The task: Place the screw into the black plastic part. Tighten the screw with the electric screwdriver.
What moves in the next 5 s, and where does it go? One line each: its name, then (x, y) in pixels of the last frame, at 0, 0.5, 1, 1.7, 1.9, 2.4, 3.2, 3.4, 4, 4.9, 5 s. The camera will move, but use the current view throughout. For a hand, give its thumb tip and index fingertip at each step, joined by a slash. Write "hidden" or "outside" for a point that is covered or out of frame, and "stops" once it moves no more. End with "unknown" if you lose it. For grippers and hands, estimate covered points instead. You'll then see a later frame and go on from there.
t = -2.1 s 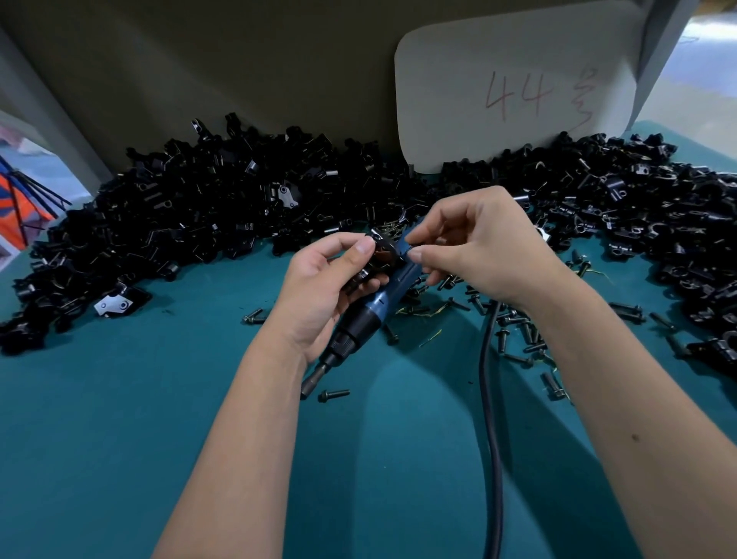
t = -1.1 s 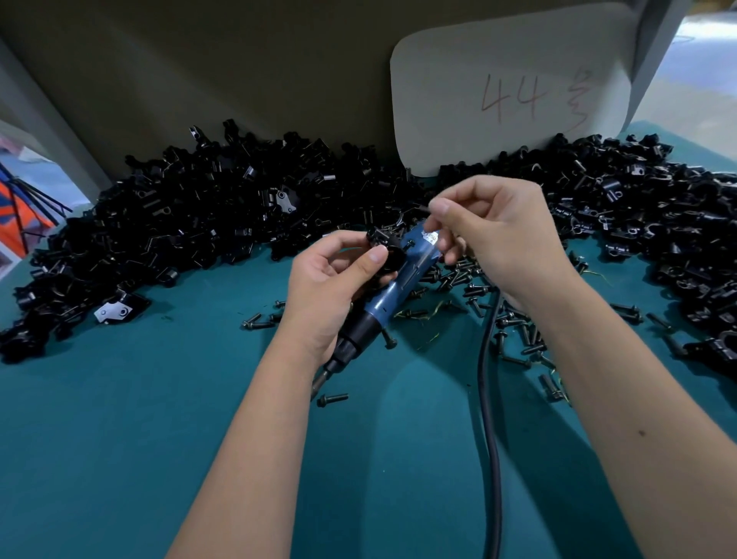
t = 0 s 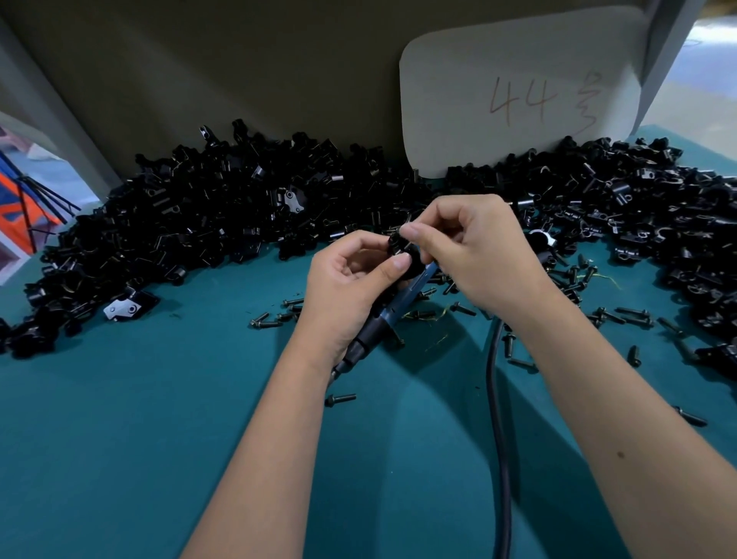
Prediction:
blue electric screwdriver: (395, 308) (395, 308) (395, 308) (395, 308) (395, 308) (395, 308) (395, 308) (392, 292) (405, 288) (531, 213) (544, 211)
black plastic clamp part: (402, 254) (398, 254) (381, 260) (373, 266) (373, 263) (378, 260) (380, 257) (333, 257) (335, 276) (365, 304) (370, 313)
small dark metal screw: (403, 235) (397, 235) (387, 232) (390, 232) (391, 232) (388, 239) (390, 239) hidden hidden hidden hidden
left hand: (409, 258)/(402, 252) (395, 257)/(392, 250) (383, 242)/(390, 239) (377, 247)/(390, 241) (373, 244)/(386, 242) (363, 248)/(392, 230) (368, 246)/(388, 231) (320, 236)/(343, 235) (337, 251)/(335, 260) (371, 287)/(361, 304) (378, 295)/(367, 310)
right hand: (404, 227)/(414, 248) (399, 204)/(432, 251) (393, 221)/(422, 255) (387, 222)/(412, 275) (395, 230)/(416, 262) (391, 221)/(434, 269) (409, 196)/(433, 263) (378, 255)/(431, 235) (369, 280)/(389, 253) (483, 178)/(502, 183) (504, 162)/(521, 188)

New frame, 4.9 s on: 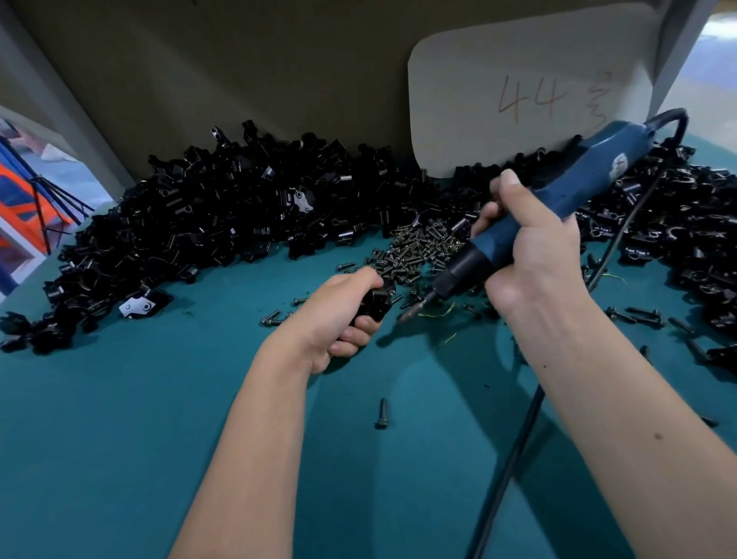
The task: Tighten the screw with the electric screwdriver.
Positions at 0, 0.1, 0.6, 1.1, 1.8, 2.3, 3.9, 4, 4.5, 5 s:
blue electric screwdriver: (541, 213) (554, 210) (557, 211) (552, 211) (548, 209) (550, 202) hidden hidden hidden hidden
black plastic clamp part: (374, 303) (379, 312) (383, 320) (385, 322) (381, 322) (382, 321) hidden hidden hidden hidden
left hand: (381, 286)/(370, 303) (387, 294)/(376, 308) (390, 300)/(381, 314) stops
right hand: (492, 178)/(512, 182) (514, 162)/(530, 188) (553, 158)/(550, 187) (534, 170)/(541, 191) (527, 168)/(533, 187) (527, 161)/(533, 183) unknown

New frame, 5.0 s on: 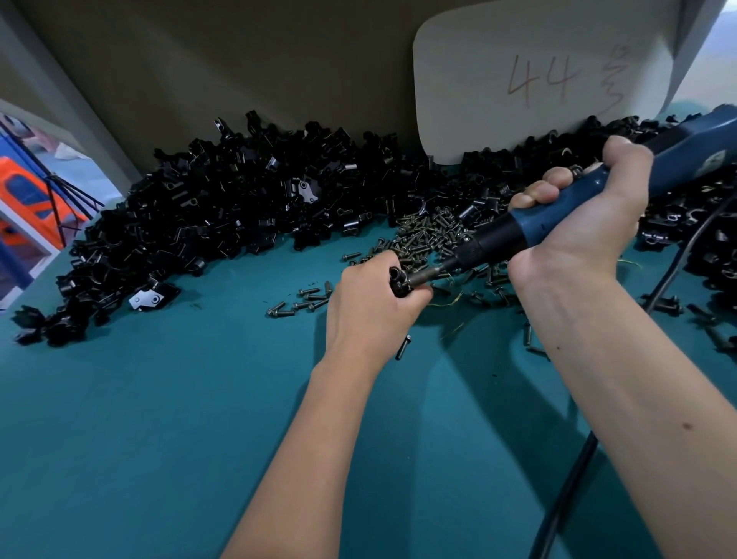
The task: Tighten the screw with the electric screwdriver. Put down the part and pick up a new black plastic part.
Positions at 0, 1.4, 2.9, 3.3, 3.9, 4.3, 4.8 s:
blue electric screwdriver: hidden hidden hidden hidden (432, 264) (411, 287) (411, 287)
black plastic clamp part: hidden hidden hidden hidden (358, 273) (375, 264) (467, 250)

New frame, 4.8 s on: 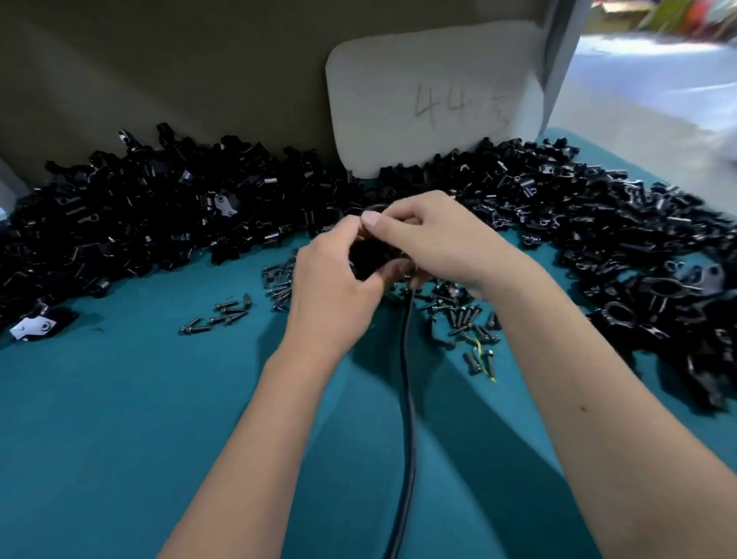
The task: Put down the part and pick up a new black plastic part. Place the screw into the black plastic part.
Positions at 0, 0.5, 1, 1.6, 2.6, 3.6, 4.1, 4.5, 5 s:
black plastic clamp part: (371, 256) (572, 280) hidden hidden hidden hidden hidden hidden hidden
black plastic clamp part: (457, 235) (457, 235) (457, 235) (451, 239) (246, 251) (367, 239) (336, 248) (333, 244) (339, 248)
left hand: (405, 257)/(387, 239) (583, 304)/(569, 283) (523, 265)/(550, 244) (434, 249)/(442, 230) (253, 244)/(242, 252) (388, 239)/(369, 214) (340, 261)/(324, 229) (339, 257)/(327, 237) (333, 252)/(330, 239)
right hand: (368, 213)/(373, 242) (577, 265)/(578, 269) (589, 222)/(562, 225) (467, 236)/(453, 220) (318, 219)/(313, 227) (440, 234)/(434, 216) (357, 253)/(342, 230) (348, 256)/(336, 227) (353, 265)/(343, 236)

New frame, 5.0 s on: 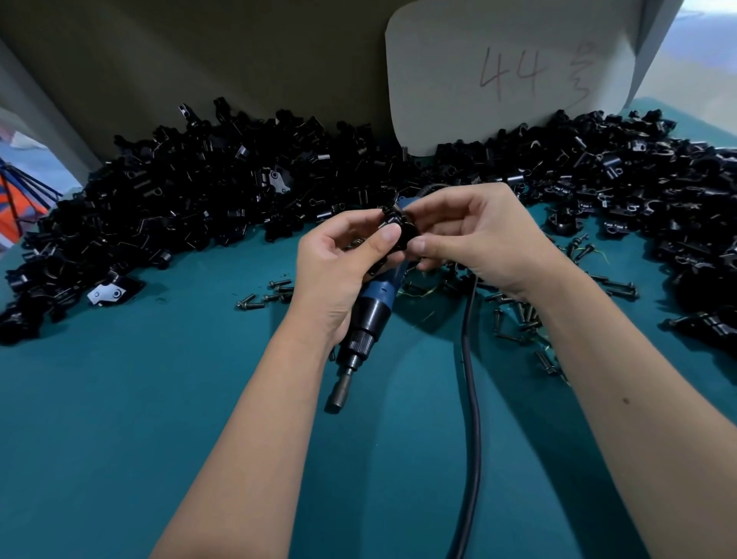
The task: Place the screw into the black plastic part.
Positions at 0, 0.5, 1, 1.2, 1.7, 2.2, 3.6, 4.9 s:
black plastic clamp part: (397, 229) (353, 244) (379, 227) (372, 224) (371, 224) (386, 225) (395, 239) (365, 224)
small dark metal screw: hidden hidden hidden hidden (449, 311) (413, 202) (386, 222) hidden
left hand: (395, 233)/(390, 219) (362, 221)/(356, 220) (374, 226)/(367, 225) (367, 223)/(360, 225) (366, 222)/(359, 224) (381, 235)/(373, 221) (394, 238)/(392, 229) (387, 230)/(368, 226)
right hand: (413, 248)/(404, 216) (413, 290)/(418, 281) (433, 227)/(418, 224) (427, 273)/(429, 271) (451, 329)/(439, 310) (423, 205)/(421, 200) (382, 202)/(423, 221) (430, 261)/(424, 250)

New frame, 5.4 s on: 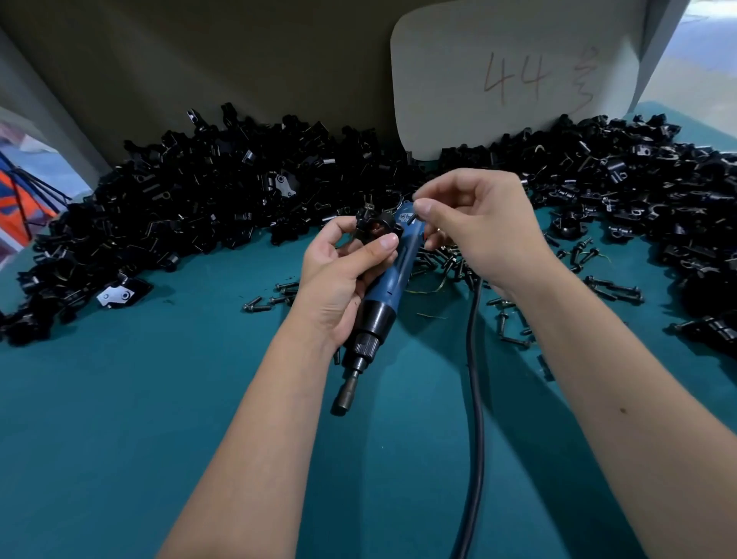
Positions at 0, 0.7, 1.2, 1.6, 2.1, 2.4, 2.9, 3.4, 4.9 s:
blue electric screwdriver: (387, 288) (387, 288) (387, 288) (387, 288) (387, 288) (387, 288) (387, 288) (387, 288) (439, 199)
black plastic clamp part: (375, 227) (378, 228) (377, 229) (378, 228) (377, 228) (374, 244) (366, 245) (362, 239) hidden
small dark metal screw: (368, 207) (369, 208) (369, 207) (367, 206) (366, 205) (359, 208) (347, 214) (340, 212) hidden
small dark metal screw: (415, 209) (406, 216) (394, 216) (402, 212) (393, 216) (388, 218) (378, 216) (378, 216) hidden
left hand: (397, 243)/(373, 226) (398, 243)/(377, 230) (395, 240)/(374, 222) (393, 239)/(368, 221) (394, 242)/(371, 224) (377, 213)/(380, 221) (370, 212)/(370, 220) (364, 212)/(356, 238) (353, 245)/(349, 263)
right hand: (417, 205)/(415, 206) (432, 179)/(413, 217) (400, 223)/(397, 223) (417, 206)/(399, 206) (402, 213)/(392, 214) (382, 215)/(412, 228) (375, 217)/(381, 230) (358, 244)/(374, 244) (424, 180)/(440, 179)

